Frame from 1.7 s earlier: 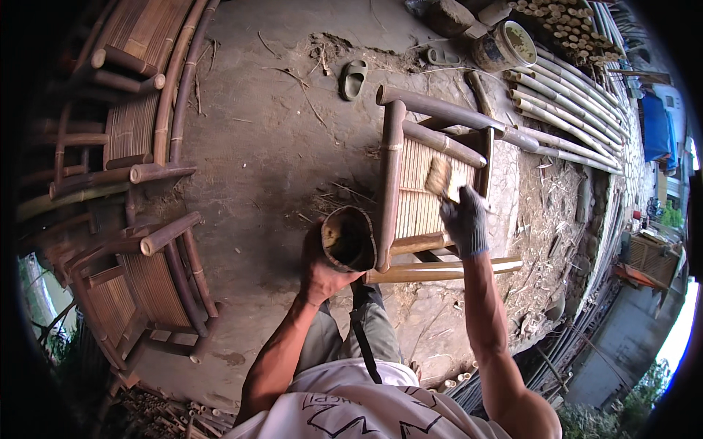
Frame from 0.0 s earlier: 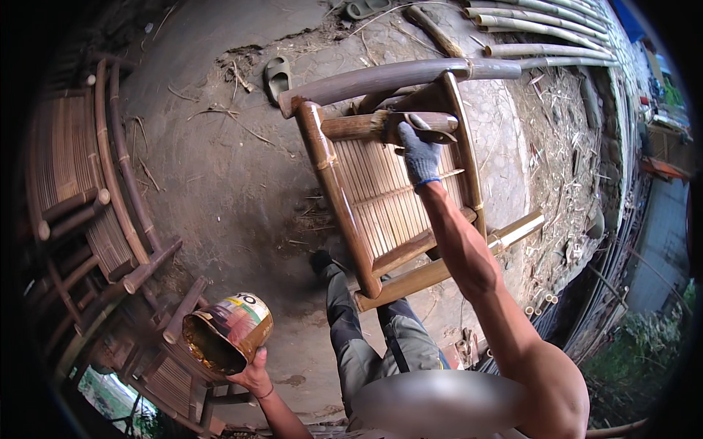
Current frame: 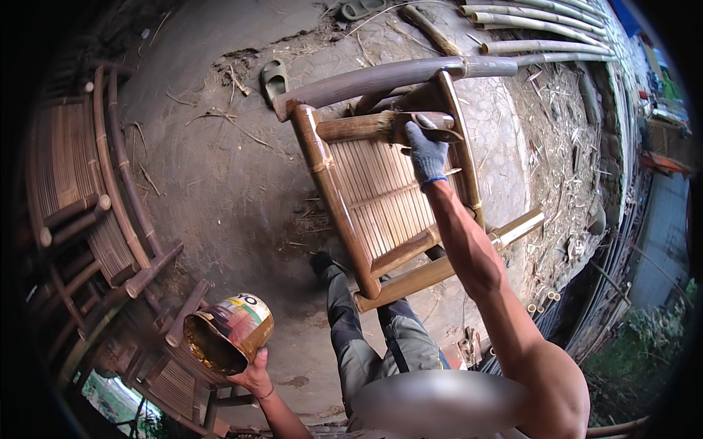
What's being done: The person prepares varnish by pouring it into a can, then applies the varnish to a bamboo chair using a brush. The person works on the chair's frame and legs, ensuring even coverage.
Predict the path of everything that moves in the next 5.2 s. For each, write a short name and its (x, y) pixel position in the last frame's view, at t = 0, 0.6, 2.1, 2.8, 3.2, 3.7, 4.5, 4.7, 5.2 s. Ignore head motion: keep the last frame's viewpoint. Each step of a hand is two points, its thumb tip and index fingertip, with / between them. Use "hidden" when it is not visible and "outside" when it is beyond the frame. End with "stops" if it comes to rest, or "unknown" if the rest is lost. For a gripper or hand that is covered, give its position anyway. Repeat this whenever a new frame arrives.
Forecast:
open metal varnish can: (230, 333) (244, 328) (241, 248) (255, 237) (267, 245) (239, 291) (228, 322) (222, 324) (230, 278)
wooden-handled paintbrush: (424, 132) (456, 76) (530, 87) (470, 95) (471, 94) (389, 97) (289, 80) (342, 53) (523, 62)
left hand: (260, 350)/(217, 336) (278, 349)/(232, 330) (271, 282)/(219, 261) (283, 276)/(208, 231) (295, 290)/(226, 245) (268, 330)/(207, 294) (252, 360)/(208, 329) (248, 359)/(196, 330) (246, 313)/(194, 282)
right hand: (412, 123)/(416, 115) (452, 76)/(455, 76) (519, 80)/(525, 76) (485, 96)/(477, 95) (477, 88)/(469, 90) (383, 105)/(379, 94) (286, 70)/(293, 74) (346, 45)/(350, 50) (523, 55)/(524, 60)

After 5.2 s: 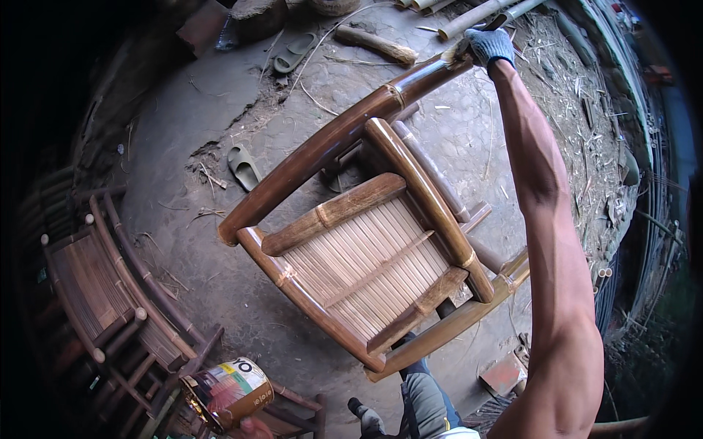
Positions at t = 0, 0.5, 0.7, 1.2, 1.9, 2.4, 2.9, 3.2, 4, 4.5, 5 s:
open metal varnish can: (230, 395) (233, 403) (243, 414) (254, 438) outside outside outside outside outside (396, 438) (410, 389)
wooden-handled paintbrush: (472, 42) (348, 143) (268, 218) (247, 262) (375, 381) (404, 343) (474, 298) (386, 384) (452, 363) (554, 239) (533, 232)
left hand: (242, 422)/(208, 399) (252, 431)/(212, 409) outside/(220, 421) outside outside outside outside outside outside outside (422, 399)/(394, 392)
right hand: (468, 33)/(473, 38) (349, 152)/(338, 139) (268, 227)/(262, 221) (245, 273)/(236, 273) (373, 390)/(368, 389) (397, 343)/(392, 342) (468, 302)/(474, 299) (384, 391)/(382, 389) (448, 363)/(452, 360) (560, 241)/(557, 234) (538, 233)/(537, 221)

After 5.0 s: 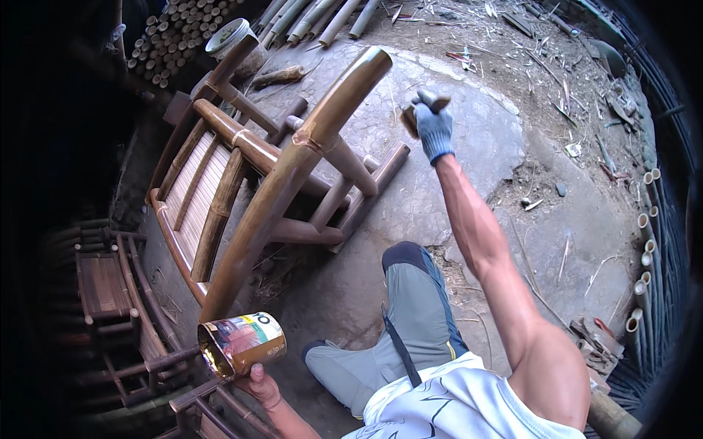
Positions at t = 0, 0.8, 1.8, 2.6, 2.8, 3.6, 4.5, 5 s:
open metal varnish can: (243, 345) (256, 352) (278, 355) (313, 348) (314, 348) (288, 384) (266, 379) (262, 364)
wooden-handled paintbrush: (422, 110) (402, 81) (471, 163) (297, 350) (300, 349) (246, 337) (374, 145) (368, 147)
left hand: (256, 367)/(225, 343) (271, 372)/(237, 351) (314, 369)/(267, 351) (347, 357)/(286, 351) (349, 357)/(286, 351) (315, 389)/(280, 381) (285, 388)/(254, 379) (278, 379)/(243, 362)
right hand: (420, 103)/(417, 96) (386, 75)/(391, 72) (479, 156)/(470, 145) (300, 362)/(291, 350) (302, 359)/(294, 347) (259, 337)/(240, 338) (375, 144)/(373, 125) (366, 148)/(359, 137)

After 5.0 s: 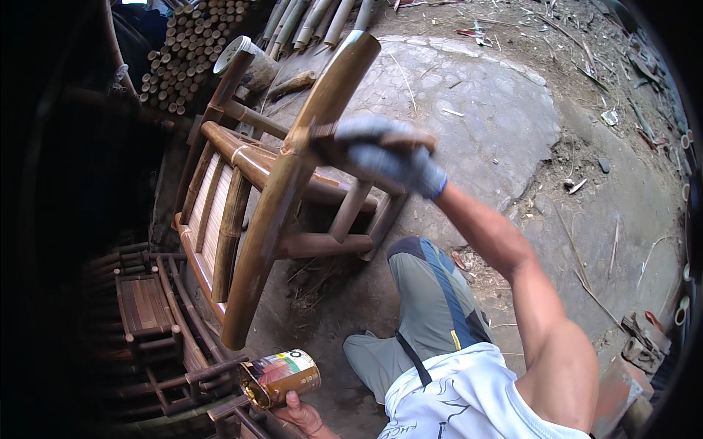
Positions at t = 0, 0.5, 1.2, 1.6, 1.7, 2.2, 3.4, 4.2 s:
open metal varnish can: (280, 379) (284, 368) (273, 357) (285, 354) (286, 355) (293, 360) (305, 355) (305, 352)
wooden-handled paintbrush: (362, 143) (367, 147) (410, 163) (404, 214) (400, 208) (408, 211) (344, 176) (428, 173)
left hand: (293, 395)/(262, 376) (293, 387)/(261, 369) (277, 377)/(255, 362) (295, 374)/(265, 361) (297, 373)/(267, 360) (305, 377)/(278, 361) (316, 374)/(289, 353) (311, 375)/(280, 357)
right hand: (361, 145)/(350, 133) (384, 141)/(376, 133) (407, 170)/(407, 161) (402, 218)/(396, 214) (399, 210)/(394, 206) (402, 211)/(399, 205) (338, 179)/(323, 174) (422, 165)/(421, 160)

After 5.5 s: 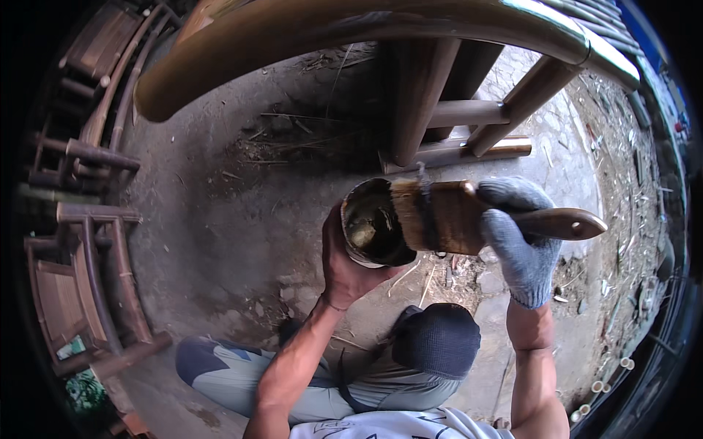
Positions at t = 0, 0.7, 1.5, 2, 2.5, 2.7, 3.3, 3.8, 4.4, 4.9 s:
open metal varnish can: (373, 223) (397, 238) (382, 231) (256, 241) (184, 265) (194, 260) (207, 243) (210, 240) (215, 231) (206, 243)
wooden-handled paintbrush: (483, 219) (432, 230) (466, 218) (429, 141) (493, 111) (510, 95) (430, 174) (466, 172) (543, 160) (411, 183)
left hand: (404, 260)/(352, 202) (422, 276)/(360, 216) (415, 265)/(355, 209) (297, 279)/(241, 224) (191, 298)/(162, 257) (200, 293)/(173, 249) (200, 274)/(179, 231) (201, 268)/(180, 226) (201, 255)/(187, 215) (187, 272)/(179, 232)
right hand: (487, 217)/(490, 187) (398, 237)/(405, 211) (484, 207)/(479, 187) (427, 165)/(414, 142) (468, 107)/(462, 70) (529, 91)/(515, 64) (437, 170)/(434, 156) (465, 166)/(467, 151) (536, 155)/(540, 149) (406, 178)/(423, 175)

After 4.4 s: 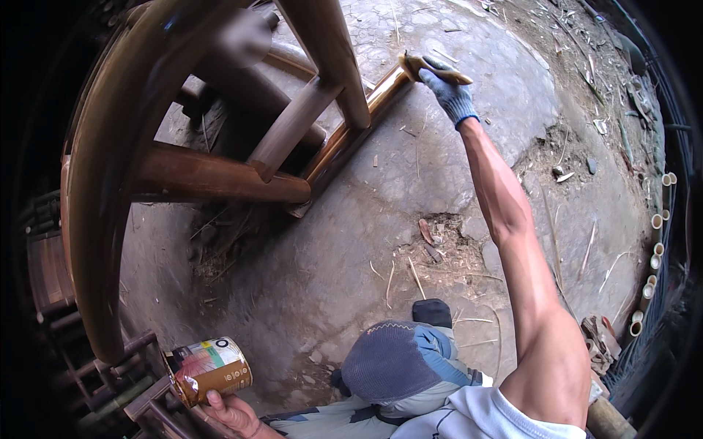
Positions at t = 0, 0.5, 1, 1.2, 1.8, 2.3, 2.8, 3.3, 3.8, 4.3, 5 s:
open metal varnish can: (208, 371) (211, 380) (212, 385) (212, 381) (201, 374) (207, 381) (208, 381) (210, 378) (213, 377) (211, 379) (209, 380)
wooden-handled paintbrush: (433, 71) (326, 204) (311, 226) (336, 184) (370, 93) (299, 100) (294, 127) (348, 67) (364, 155) (326, 156) (336, 161)
left hand: (208, 396)/(187, 371) (211, 409)/(193, 383) (216, 412)/(194, 390) (216, 409)/(193, 382) (209, 400)/(182, 371) (216, 407)/(189, 376) (218, 409)/(190, 379) stops
right hand: (421, 74)/(421, 64) (319, 204)/(330, 190) (316, 233)/(308, 215) (319, 194)/(326, 156) (359, 77)/(353, 72) (282, 88)/(237, 95) (293, 117)/(246, 121) (335, 72)/(307, 44) (362, 135)/(352, 124) (325, 154)/(310, 150) (335, 158)/(318, 155)

